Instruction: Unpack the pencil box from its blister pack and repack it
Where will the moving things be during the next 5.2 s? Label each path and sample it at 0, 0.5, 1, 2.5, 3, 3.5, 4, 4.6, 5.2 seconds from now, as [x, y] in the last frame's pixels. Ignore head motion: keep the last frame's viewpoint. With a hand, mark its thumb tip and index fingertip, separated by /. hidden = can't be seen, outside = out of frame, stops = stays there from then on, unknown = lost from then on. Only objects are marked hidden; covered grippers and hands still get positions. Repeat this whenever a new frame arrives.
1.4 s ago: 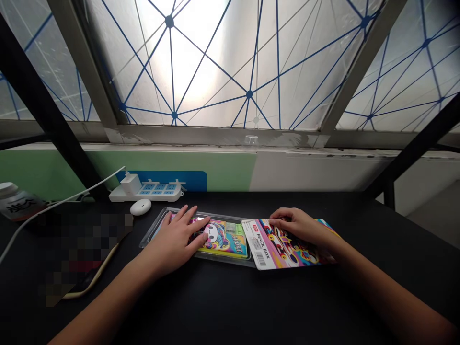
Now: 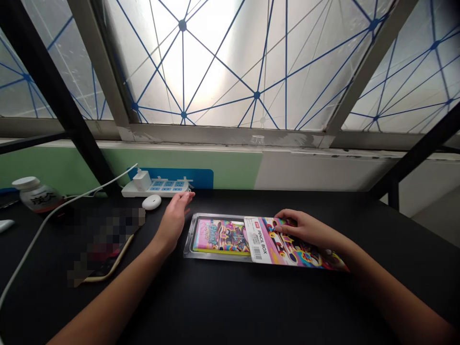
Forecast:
colorful printed backing card: [293, 242] [257, 240] [242, 238] [233, 232] [232, 246] [238, 251] [239, 204] [236, 225] [249, 223]
clear plastic blister tray: [230, 237] [196, 237] hidden [233, 216] [230, 228] [238, 230] [237, 223] [211, 216] [189, 210]
colorful cartoon pencil box: [231, 237] [198, 237] hidden [233, 221] [230, 229] [238, 231] [237, 224] hidden hidden
left hand: [187, 193]/[195, 194] [183, 196]/[195, 192] [196, 205]/[196, 196] [211, 231]/[211, 214] [216, 239]/[221, 209] [215, 246]/[220, 216] [218, 225]/[215, 193] [222, 246]/[224, 224] [223, 241]/[215, 208]
right hand: [274, 227]/[274, 224] [232, 226]/[234, 215] [243, 216]/[244, 211] [271, 231]/[274, 234] [258, 249]/[249, 247] [257, 234]/[253, 211] [266, 233]/[270, 208] [249, 243]/[242, 222] [260, 254]/[250, 222]

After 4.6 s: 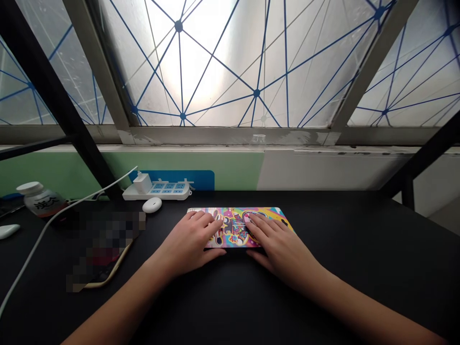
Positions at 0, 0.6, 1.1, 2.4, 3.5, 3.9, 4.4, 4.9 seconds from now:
colorful printed backing card: [237, 228] [251, 227] [270, 226] [289, 235] [293, 307] [238, 259] [233, 255] [229, 244]
clear plastic blister tray: [211, 219] [188, 212] [203, 221] [215, 225] [219, 216] [227, 217] stops
colorful cartoon pencil box: hidden hidden [209, 228] [216, 225] [217, 216] [226, 217] stops
left hand: [223, 250]/[225, 227] [224, 245]/[216, 210] [223, 245]/[217, 211] [221, 230]/[218, 211] [211, 218]/[209, 206] [222, 217]/[219, 207] [222, 217]/[221, 206] [214, 210]/[213, 208]
right hand: [252, 247]/[244, 225] [263, 259]/[253, 225] [245, 268]/[235, 225] [249, 249]/[238, 225] [221, 330]/[204, 293] [195, 278]/[184, 254] [198, 282]/[185, 263] [237, 214]/[236, 218]

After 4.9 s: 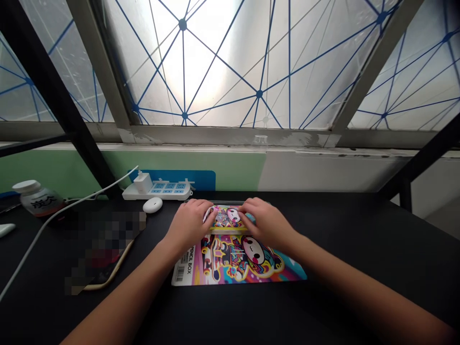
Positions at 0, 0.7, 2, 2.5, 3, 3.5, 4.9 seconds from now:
colorful cartoon pencil box: [226, 218] [227, 216] [253, 285] [242, 274] [241, 272] stops
left hand: [216, 210]/[215, 209] [216, 211]/[213, 197] unknown
right hand: [239, 215]/[238, 219] [243, 223]/[247, 208] [301, 279]/[282, 260] [298, 299]/[279, 253] [284, 255]/[280, 253] [246, 257]/[245, 249] [295, 275]/[283, 248]

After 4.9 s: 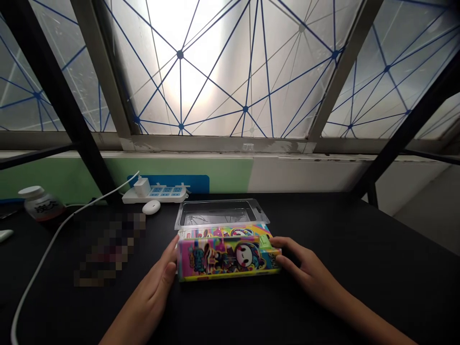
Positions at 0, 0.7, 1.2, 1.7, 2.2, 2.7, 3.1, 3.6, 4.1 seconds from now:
colorful printed backing card: [224, 233] [224, 233] [224, 233] [227, 248] [225, 244] [234, 260] [253, 261] [270, 233] [285, 231]
clear plastic blister tray: [221, 213] [221, 213] [223, 215] [225, 214] [217, 211] [214, 210] [214, 217] [204, 224] [208, 227]
colorful cartoon pencil box: [229, 257] [223, 201] [222, 214] [222, 214] [215, 211] [212, 210] [213, 217] [207, 225] [210, 227]
left hand: [174, 262]/[179, 239] [197, 205]/[192, 192] [206, 221]/[198, 210] [213, 216]/[208, 205] [203, 214]/[198, 203] [202, 213]/[200, 202] [200, 210]/[201, 208] [206, 218]/[202, 216] [206, 219]/[206, 213]
right hand: [275, 258]/[267, 238] [250, 214]/[252, 191] [248, 216]/[242, 207] [229, 282]/[216, 244] [238, 261]/[223, 251] [239, 239]/[244, 237] [250, 225]/[261, 229] [253, 215]/[256, 220] [266, 214]/[270, 220]

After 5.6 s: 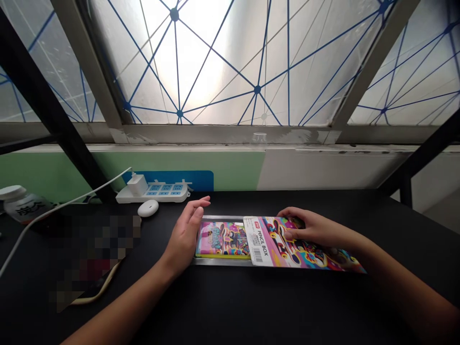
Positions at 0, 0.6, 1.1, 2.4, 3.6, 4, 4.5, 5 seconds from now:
colorful printed backing card: [300, 243] [251, 241] [253, 240] [243, 253] [241, 228] [238, 234] [235, 233] [261, 229]
clear plastic blister tray: [234, 241] hidden hidden [240, 232] [240, 243] [228, 239] [213, 234] [200, 230]
colorful cartoon pencil box: [234, 240] hidden hidden [240, 232] [240, 242] [231, 242] [220, 242] [209, 242]
left hand: [201, 208]/[210, 207] [177, 205]/[197, 197] [200, 216]/[194, 198] [222, 241]/[220, 213] [220, 242]/[221, 232] [230, 261]/[230, 230] [233, 260]/[221, 216] [233, 261]/[220, 213]
right hand: [282, 232]/[276, 220] [211, 234]/[211, 206] [277, 225]/[274, 217] [278, 256]/[261, 237] [275, 245]/[265, 236] [257, 254]/[244, 232] [251, 269]/[238, 232] [288, 257]/[278, 229]

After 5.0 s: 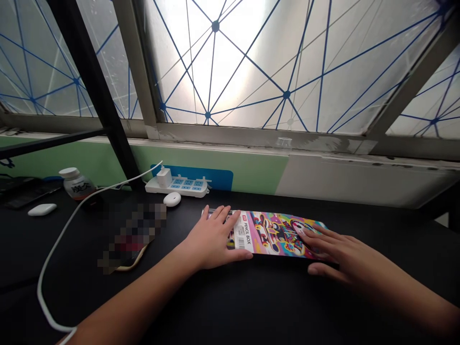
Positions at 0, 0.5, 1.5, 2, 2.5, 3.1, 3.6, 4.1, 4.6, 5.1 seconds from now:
colorful printed backing card: [280, 234] [293, 236] [350, 243] [260, 268] [257, 271] stops
clear plastic blister tray: [221, 225] [222, 227] [238, 226] [253, 225] [254, 227] [250, 221] [248, 221] [248, 222] [250, 220] [250, 218]
colorful cartoon pencil box: [230, 238] [227, 237] [238, 224] [249, 223] [252, 227] [248, 221] [245, 220] [245, 222] [247, 220] [266, 247]
left hand: [254, 258]/[241, 212] [250, 254]/[242, 215] [229, 223]/[225, 211] [233, 222]/[233, 209] [246, 231]/[237, 211] [240, 225]/[233, 209] [240, 226]/[233, 209] [241, 226]/[234, 211] [237, 220]/[232, 202] [230, 250]/[240, 236]
right hand: [309, 265]/[298, 236] [246, 263]/[239, 225] [325, 242]/[306, 219] [216, 317]/[205, 263] [208, 303]/[201, 258] [231, 287]/[229, 277] [239, 295]/[224, 265] [269, 229]/[266, 213] [266, 231]/[269, 212] [312, 255]/[303, 244]

